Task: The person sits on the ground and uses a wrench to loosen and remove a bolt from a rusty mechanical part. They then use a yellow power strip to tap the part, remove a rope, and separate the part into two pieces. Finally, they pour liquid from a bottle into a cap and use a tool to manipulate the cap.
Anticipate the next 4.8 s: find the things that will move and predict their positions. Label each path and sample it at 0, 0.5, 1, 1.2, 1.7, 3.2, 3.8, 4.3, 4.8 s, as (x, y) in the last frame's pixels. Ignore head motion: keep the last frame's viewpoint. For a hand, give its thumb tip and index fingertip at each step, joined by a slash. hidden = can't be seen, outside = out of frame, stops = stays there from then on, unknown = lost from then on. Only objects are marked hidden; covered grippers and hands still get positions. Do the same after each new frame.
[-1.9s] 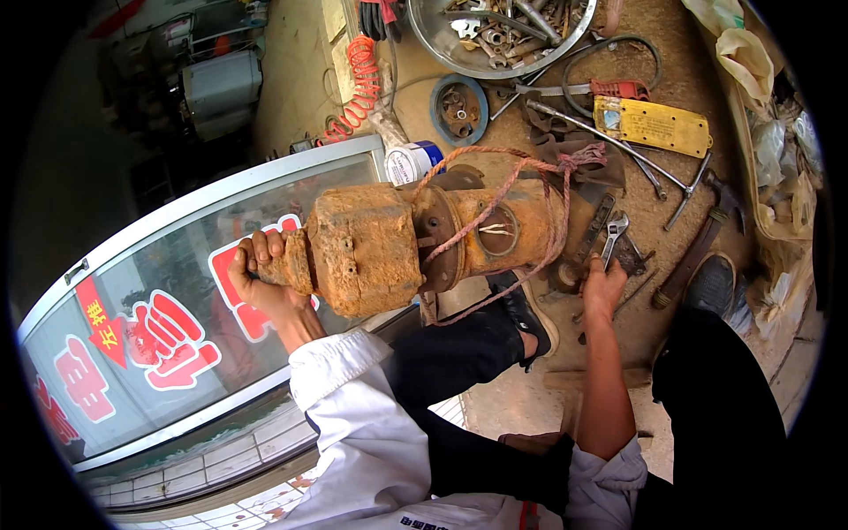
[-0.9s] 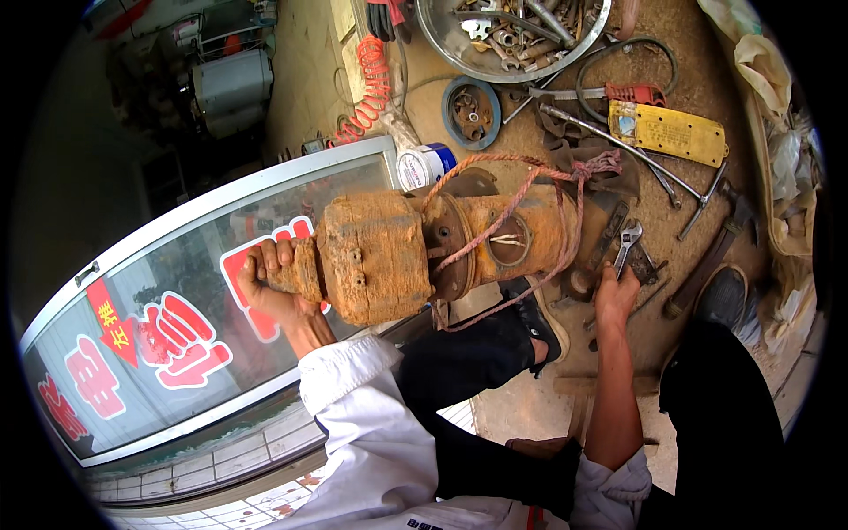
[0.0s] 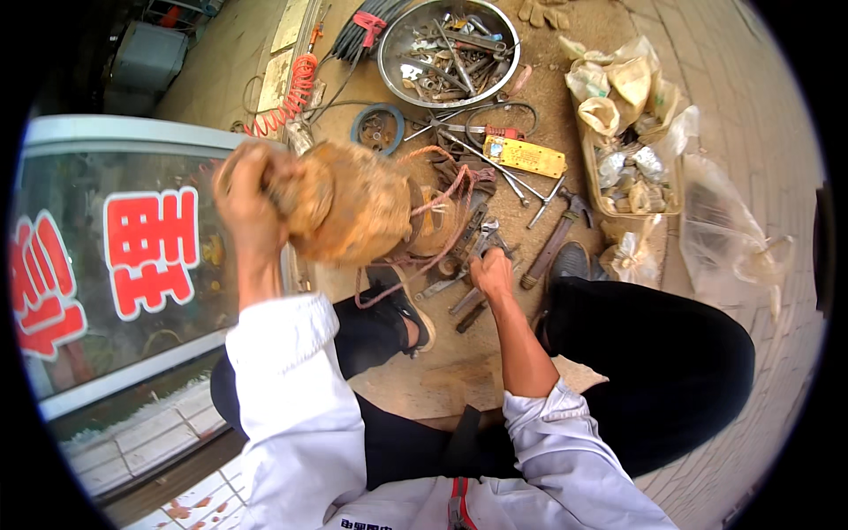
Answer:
rusty submersible pump with rope: (364, 205) (351, 215) (342, 200) (345, 192) (345, 187) (332, 200) stops
silver adjustable wrench: (485, 241) (472, 256) stops
left hand: (255, 146)/(267, 170) (301, 121)/(320, 146) (258, 134)/(273, 147) (251, 142)/(264, 163) (241, 139)/(249, 164) (256, 133)/(275, 151) stops
right hand: (471, 255)/(483, 262) (505, 231)/(507, 234) (530, 230)/(537, 233) (547, 173)/(553, 158) (457, 223)/(451, 211) (458, 220)/(458, 204) (456, 219)/(458, 212) (458, 225)/(458, 219) (446, 221)/(447, 221)

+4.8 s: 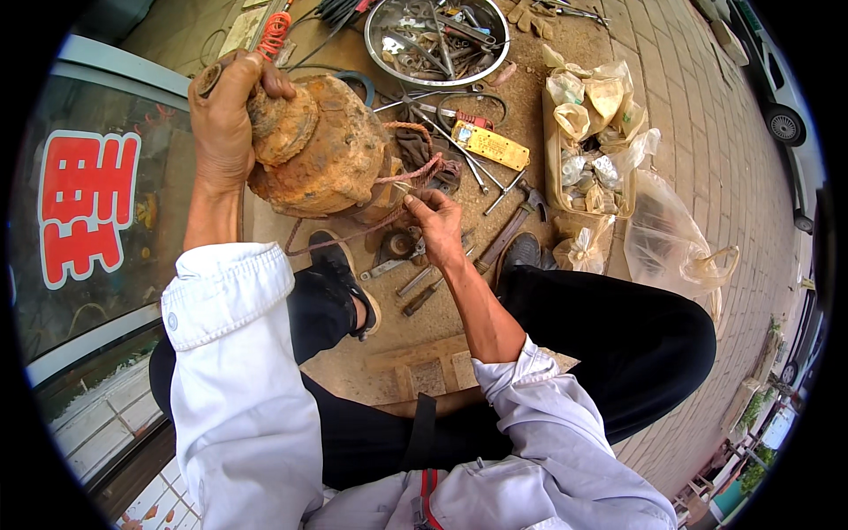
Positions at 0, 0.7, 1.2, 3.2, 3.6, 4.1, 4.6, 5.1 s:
rusty submersible pump with rope: (322, 148) (328, 141) (330, 133) (303, 153) (322, 156) (301, 159) stops
yellow power strip: (490, 146) (490, 146) (488, 140) (477, 186) (477, 178) (456, 173) stops
left hand: (251, 59)/(267, 83) (243, 63)/(254, 87) (236, 66)/(243, 96) (241, 66)/(262, 83) (295, 39)/(308, 37) (276, 47)/(292, 60) (276, 46)/(296, 64) (276, 45)/(291, 68)
right hand: (407, 197)/(407, 197) (479, 173)/(490, 154) (502, 163)/(510, 150) (465, 203)/(486, 170) (470, 198)/(499, 159) (447, 191)/(478, 155) (443, 190)/(473, 158) (438, 194)/(472, 154)

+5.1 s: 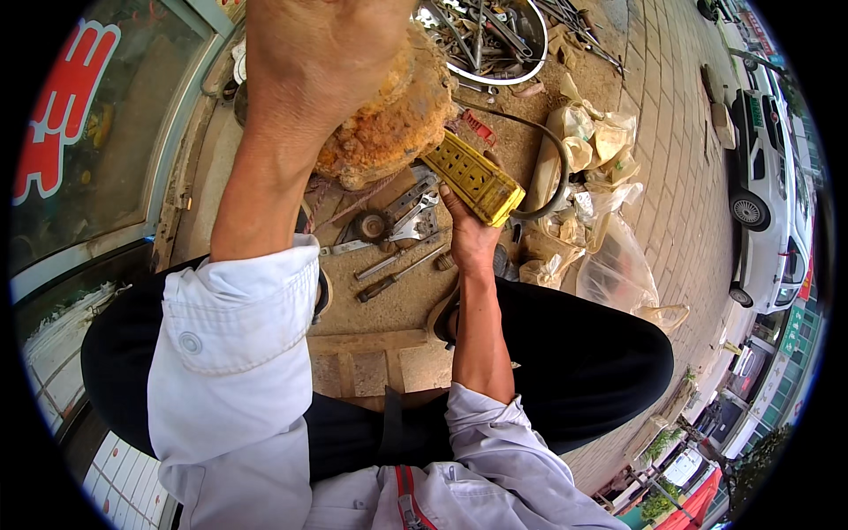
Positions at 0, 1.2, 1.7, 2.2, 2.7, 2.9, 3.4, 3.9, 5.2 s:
rusty submersible pump with rope: (382, 122) (403, 110) (400, 106) (394, 110) (395, 114) (394, 113) (400, 117) (398, 117) (391, 115)
yellow power strip: (470, 176) (457, 174) (452, 169) (446, 169) (446, 168) (447, 168) (475, 182) (474, 202) (461, 202)
left hand: outside outside/(379, 13) outside/(367, 8) outside/(356, 9) outside outside outside outside outside/(373, 4)
right hand: (442, 189)/(486, 159) (432, 187)/(471, 156) (423, 183)/(464, 150) (423, 185)/(459, 148) (424, 180)/(462, 144) (423, 178)/(464, 145) (461, 189)/(471, 177) (471, 202)/(474, 195) (474, 203)/(470, 197)

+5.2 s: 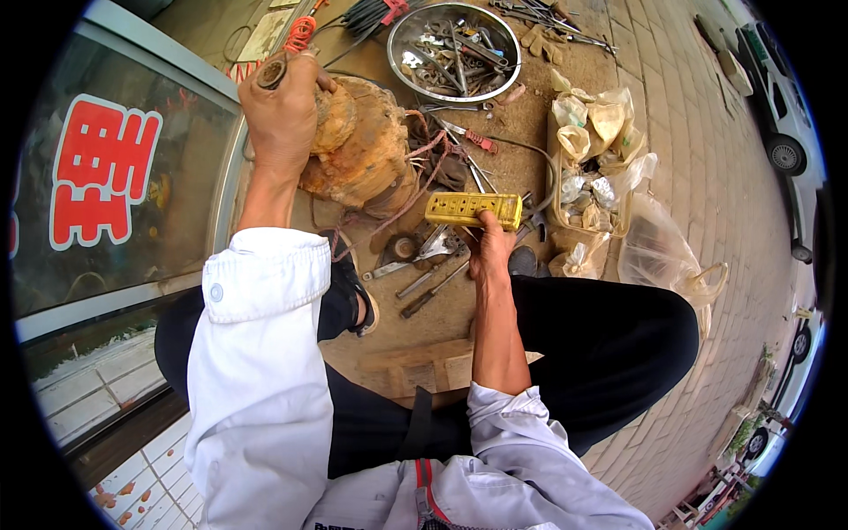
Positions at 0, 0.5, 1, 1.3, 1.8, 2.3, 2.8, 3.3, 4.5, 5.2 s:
yellow power strip: (473, 211) (470, 209) (468, 212) (477, 197) (467, 185) (464, 184) (463, 184) (462, 184) (459, 181) (470, 182)
left hand: (307, 58)/(320, 78) (316, 56)/(327, 80) stops
right hand: (483, 208)/(482, 205) (495, 209)/(488, 208) (491, 227)/(490, 221) (488, 212)/(496, 203) (477, 202)/(488, 188) (474, 199)/(485, 186) (472, 199)/(484, 186) (471, 197)/(481, 185) (467, 194)/(475, 184) (480, 193)/(489, 184)

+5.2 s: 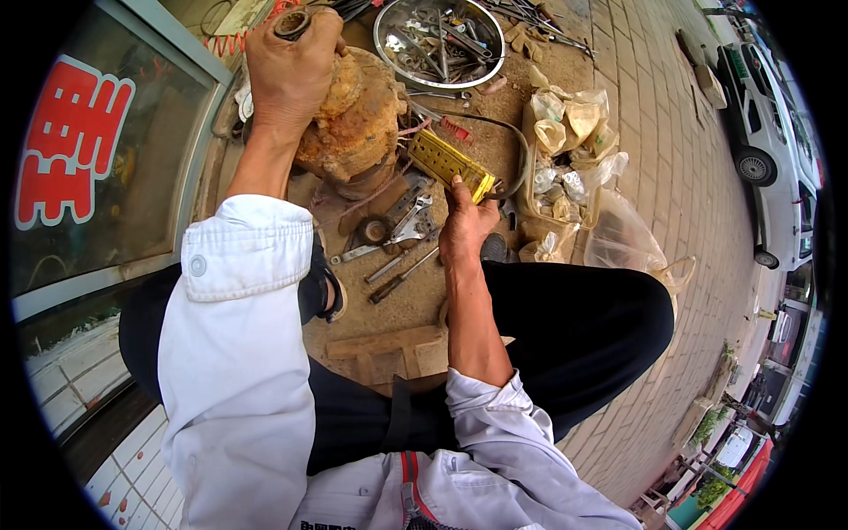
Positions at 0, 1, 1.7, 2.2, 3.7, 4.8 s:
yellow power strip: (450, 166) (442, 167) (440, 165) (440, 166) (470, 202) (475, 204)
left hand: (330, 15)/(337, 40) (332, 16)/(338, 44) (330, 17)/(338, 39) (331, 17)/(339, 38) (309, 22)/(320, 44) (300, 29)/(305, 28)
right hand: (460, 177)/(469, 169) (452, 179)/(458, 172) (446, 179)/(458, 167) (445, 179)/(456, 167) (489, 211)/(492, 213) (526, 98)/(536, 86)

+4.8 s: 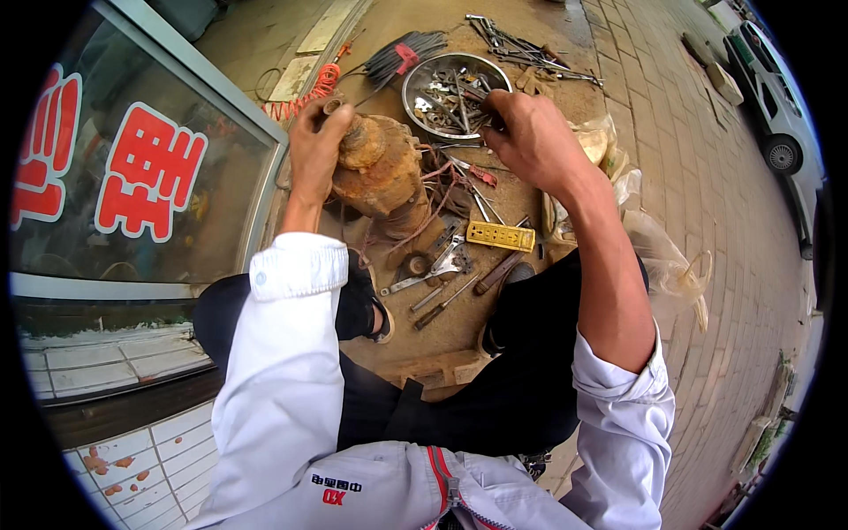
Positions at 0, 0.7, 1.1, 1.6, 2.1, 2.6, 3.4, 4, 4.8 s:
rusty submersible pump with rope: (379, 167) (374, 168) (374, 168) (374, 168) (374, 168) (374, 168) (374, 168) (372, 184) (366, 210)
dark pipe wrench gripping a round fitting: (431, 250) (431, 250) (431, 250) (431, 250) (440, 255) (433, 336) (478, 321) stops
left hand: (338, 107)/(342, 105) (365, 222)/(352, 209) (364, 228)/(373, 231) (392, 274)/(386, 272) (425, 279)/(413, 276) (412, 338)/(410, 328) (330, 60)/(323, 61) (327, 91)/(323, 125) (300, 151)/(305, 190)
right hand: (491, 133)/(499, 123) (503, 144)/(506, 132) (498, 140)/(502, 129) (541, 151)/(545, 142) (568, 169)/(575, 160) (545, 159)/(548, 150) (534, 154)/(525, 133) (531, 145)/(532, 140) (525, 150)/(529, 143)

